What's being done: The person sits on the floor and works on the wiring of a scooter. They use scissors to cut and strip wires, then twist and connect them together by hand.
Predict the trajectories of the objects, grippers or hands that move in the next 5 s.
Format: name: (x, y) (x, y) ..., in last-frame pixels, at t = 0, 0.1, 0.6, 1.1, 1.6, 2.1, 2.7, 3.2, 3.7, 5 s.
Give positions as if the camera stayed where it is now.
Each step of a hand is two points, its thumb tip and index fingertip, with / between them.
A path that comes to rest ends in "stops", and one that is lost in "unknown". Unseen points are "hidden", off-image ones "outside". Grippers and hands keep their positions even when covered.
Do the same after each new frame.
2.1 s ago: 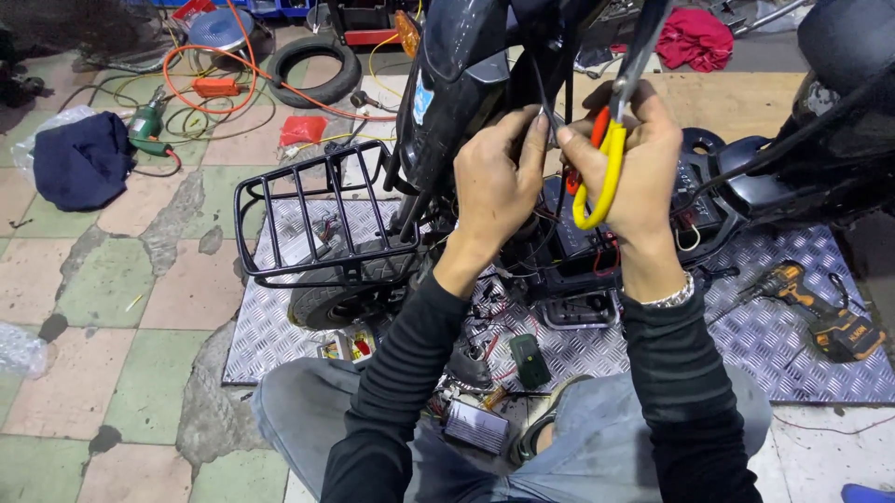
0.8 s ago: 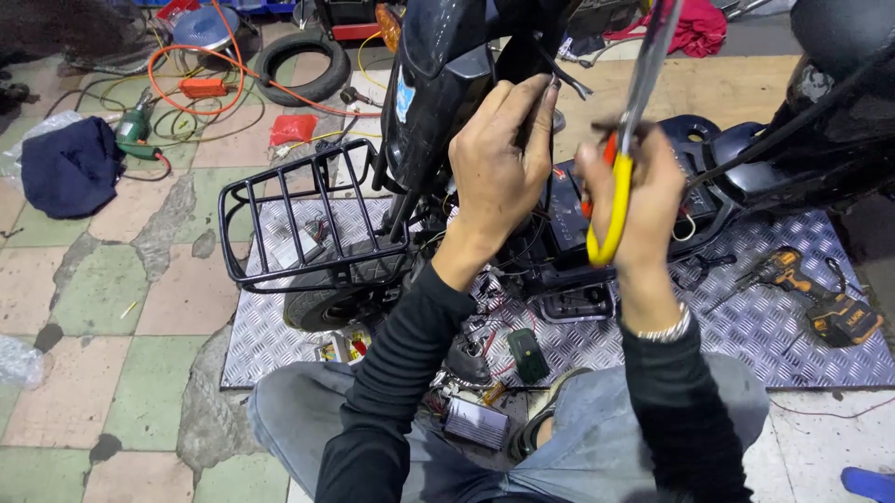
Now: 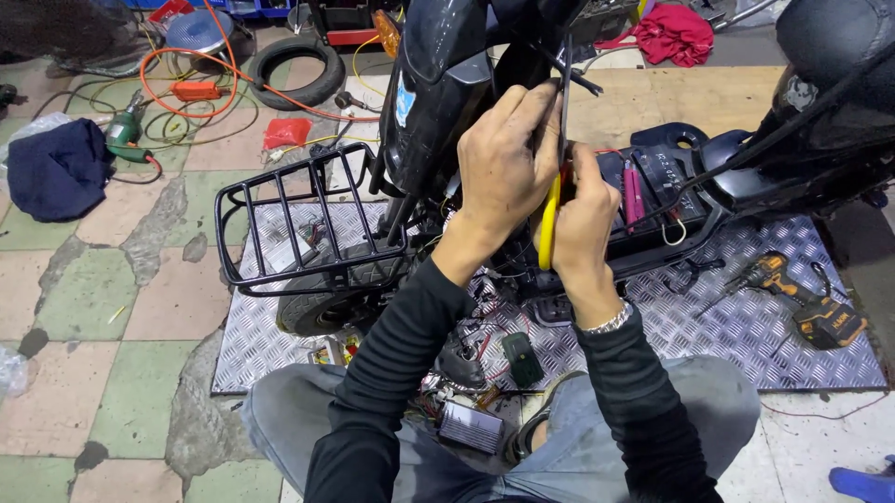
scissors with red and yellow handles: (562, 154) (562, 154) (586, 162) (586, 114) (578, 97) (604, 125) (593, 194) (591, 188) (576, 175) (564, 175)
black cable with red and green wire ends: (566, 67) (566, 68) (550, 85) (535, 101) (536, 94) (540, 126) (538, 153) (542, 122) stops
red and white wires with white connector: hidden hidden (532, 116) (506, 131) (472, 145) (456, 159) stops
bundle of multicolored wires: hidden hidden hidden hidden (469, 225) (469, 225) (500, 211) (505, 197) (494, 196) (480, 209)
left hand: (555, 106)/(553, 87) (555, 109)/(554, 90) (531, 150)/(537, 100) (489, 172)/(493, 160) (454, 178)/(456, 171) (401, 193)/(397, 177) (494, 223)/(491, 209) (498, 200)/(497, 177) (485, 210)/(492, 175) (471, 210)/(471, 208)
right hand: (543, 178)/(556, 155) (538, 176)/(552, 165) (557, 162)/(558, 160) (521, 143)/(552, 112) (514, 140)/(542, 103) (545, 171)/(571, 133) (546, 228)/(566, 200) (526, 208)/(558, 181) (513, 200)/(549, 172) (510, 195)/(546, 175)

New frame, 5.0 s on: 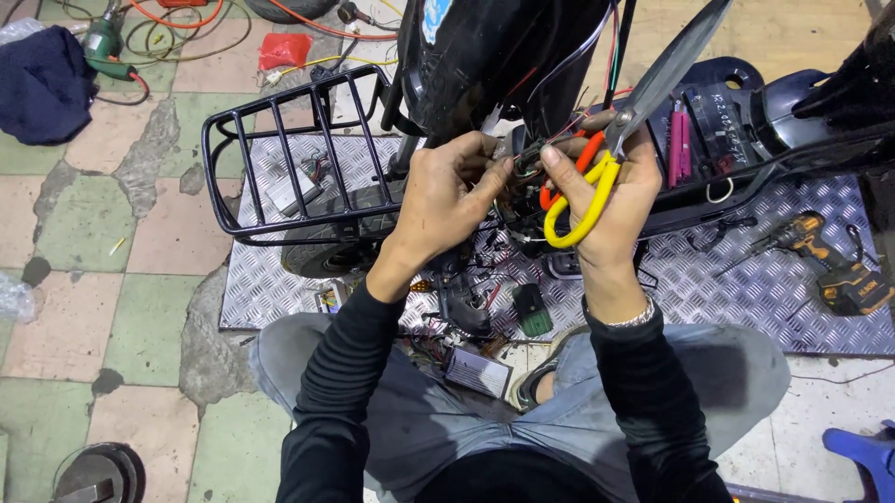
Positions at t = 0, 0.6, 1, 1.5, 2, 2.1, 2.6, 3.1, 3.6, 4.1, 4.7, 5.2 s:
scissors with red and yellow handles: (622, 126) (628, 125) (696, 105) (694, 48) (691, 45) (704, 43) (662, 75) (643, 115) (647, 112) (647, 128) (627, 120) (622, 120)
black cable with red and green wire ends: (621, 49) (621, 49) (621, 49) (619, 49) (617, 60) (625, 49) outside (647, 6) (652, 12) (655, 17) (633, 12) (624, 12)
bundle of multicolored wires: (523, 165) (523, 162) (534, 163) (539, 175) hidden hidden hidden hidden hidden hidden hidden hidden
left hand: (505, 163)/(504, 160) (505, 160)/(505, 156) (508, 170)/(506, 163) (504, 182)/(507, 167) (576, 89)/(604, 48) (591, 81)/(614, 48) (612, 30)/outside (630, 26)/(638, 9) (637, 29)/(645, 13) (645, 26)/(654, 14) (638, 14)/(642, 20) (637, 7)/(638, 21)
right hand: (553, 147)/(599, 124) (551, 143)/(604, 117) (612, 111)/(667, 92) (613, 84)/(658, 49) (613, 99)/(644, 54) (622, 97)/(652, 55) (610, 110)/(647, 65) (606, 116)/(645, 96) (616, 113)/(651, 97) (622, 144)/(620, 140) (605, 135)/(627, 109) (613, 137)/(634, 101)

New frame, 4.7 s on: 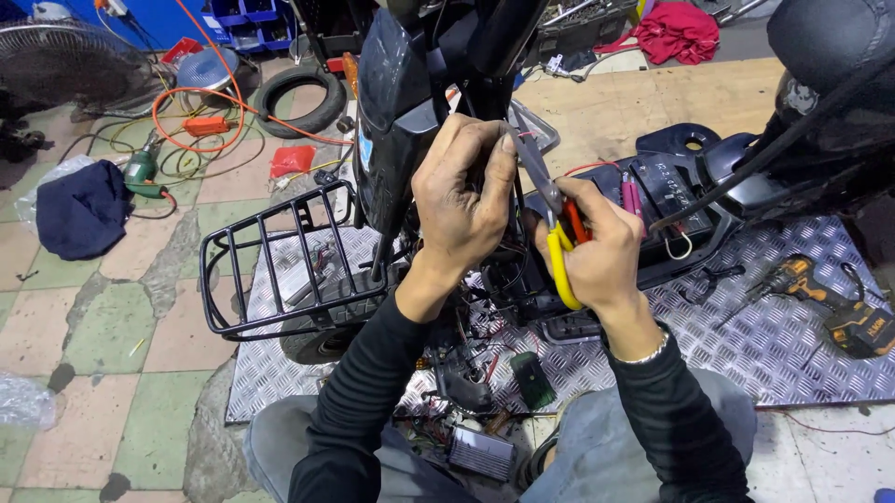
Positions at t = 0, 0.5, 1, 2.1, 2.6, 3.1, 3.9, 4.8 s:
scissors with red and yellow handles: (554, 201) (552, 200) (540, 209) (571, 252) (549, 352) (547, 322) (543, 224) (549, 296)
black cable with red and green wire ends: (509, 133) (504, 132) (511, 133) (502, 186) stops
bundle of multicolored wires: hidden hidden hidden (473, 253) (473, 253) (474, 242) (478, 226) (499, 233)
left hand: (510, 135)/(520, 136) (507, 131)/(517, 137) (509, 134)/(521, 141) (497, 267)/(484, 206) (364, 302)/(354, 285) (451, 284)/(451, 271) (442, 247)/(444, 228) (477, 244)/(478, 228)
right hand: (538, 215)/(552, 192) (549, 214)/(558, 184) (521, 227)/(513, 231) (553, 278)/(542, 260) (537, 365)/(524, 350) (508, 333)/(522, 312) (483, 233)/(512, 215) (516, 306)/(537, 270)

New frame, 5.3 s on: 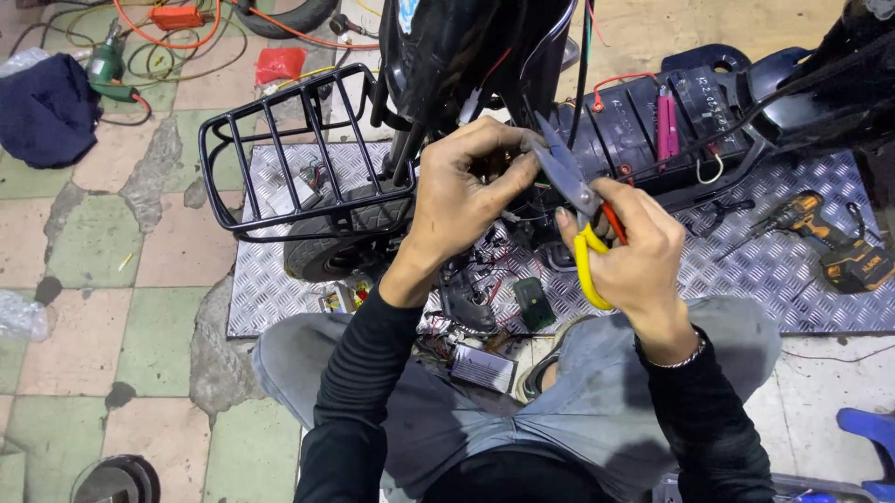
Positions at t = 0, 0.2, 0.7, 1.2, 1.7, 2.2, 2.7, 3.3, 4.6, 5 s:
scissors with red and yellow handles: (585, 200) (584, 201) (585, 201) (585, 203) (585, 203) (582, 202) (580, 203) (564, 213) (566, 216) (573, 212)
left hand: (539, 159)/(539, 146) (540, 159)/(538, 149) (540, 161)/(534, 154) (540, 162)/(535, 157) (536, 164)/(534, 157) (534, 164)/(532, 157) (529, 164)/(531, 156) (531, 164)/(530, 158) (532, 165)/(528, 165) (532, 164)/(528, 167)
right hand: (562, 212)/(591, 191) (562, 208)/(592, 191) (562, 205)/(593, 188) (563, 206)/(591, 191) (567, 205)/(590, 188) (567, 207)/(588, 189) (560, 204)/(583, 187) (546, 225)/(563, 203) (550, 227)/(563, 206) (557, 219)/(576, 200)

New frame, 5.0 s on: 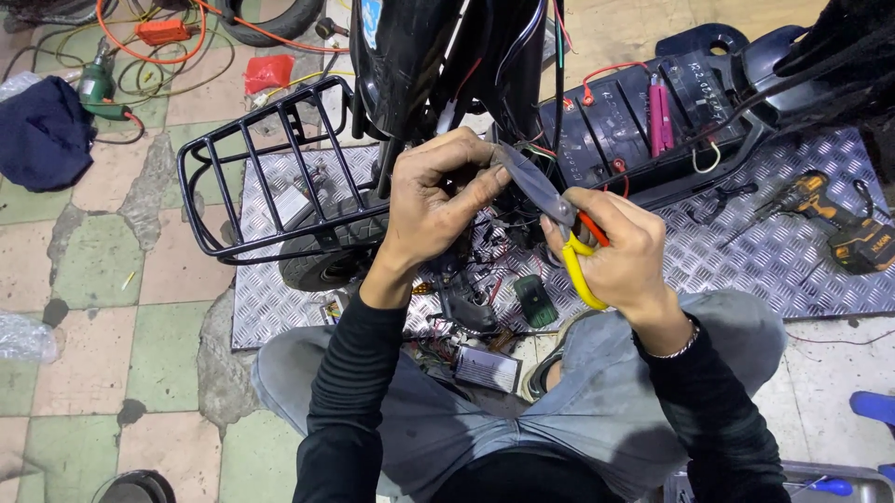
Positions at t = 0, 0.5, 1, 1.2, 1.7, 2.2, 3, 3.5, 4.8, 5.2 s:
scissors with red and yellow handles: (561, 211) (563, 210) (563, 211) (557, 217) (566, 210) (555, 211) (551, 217) (556, 216) (544, 306) (508, 305)
left hand: (510, 168)/(507, 171) (513, 169)/(507, 172) (513, 169)/(507, 174) (513, 171)/(510, 169) (510, 163)/(511, 168) (504, 154)/(499, 172) (535, 185)/(503, 183) (539, 189)/(486, 196) (377, 227)/(384, 255) (399, 265)/(384, 261)
right hand: (545, 219)/(563, 198) (553, 212)/(567, 195) (550, 215)/(566, 197) (543, 230)/(555, 208) (541, 238)/(548, 216) (535, 212)/(560, 198) (531, 231)/(545, 211) (535, 231)/(548, 211) (554, 328)/(566, 313) (496, 314)/(517, 323)

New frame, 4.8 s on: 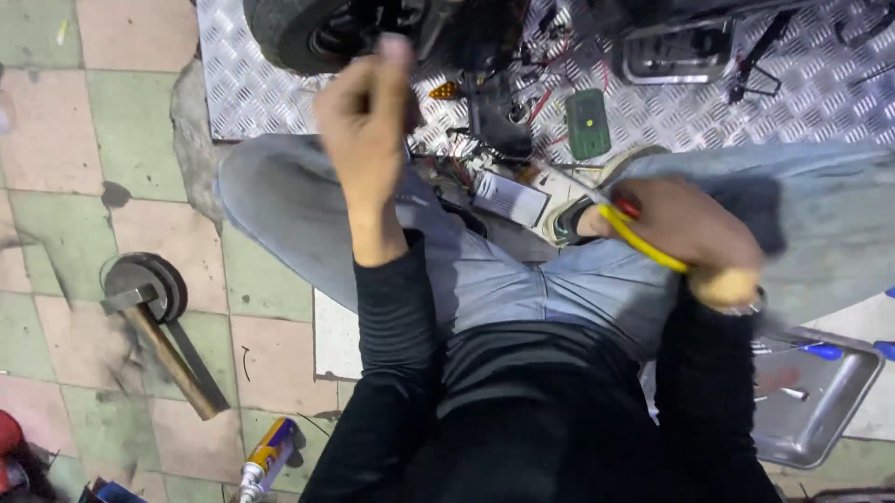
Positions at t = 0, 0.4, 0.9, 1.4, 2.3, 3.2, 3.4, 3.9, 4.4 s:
scissors with red and yellow handles: (598, 198) (535, 182) (516, 197) (520, 228) stops
left hand: (398, 69)/(406, 116) (417, 127)/(397, 119) (428, 137)/(411, 132) (455, 82)/(444, 68) outside unknown
right hand: (607, 226)/(622, 208) (519, 191)/(541, 203) (503, 209)/(531, 198) (574, 107)/(574, 91) outside outside (616, 10)/outside (588, 25)/(600, 25) (542, 29)/(538, 22)

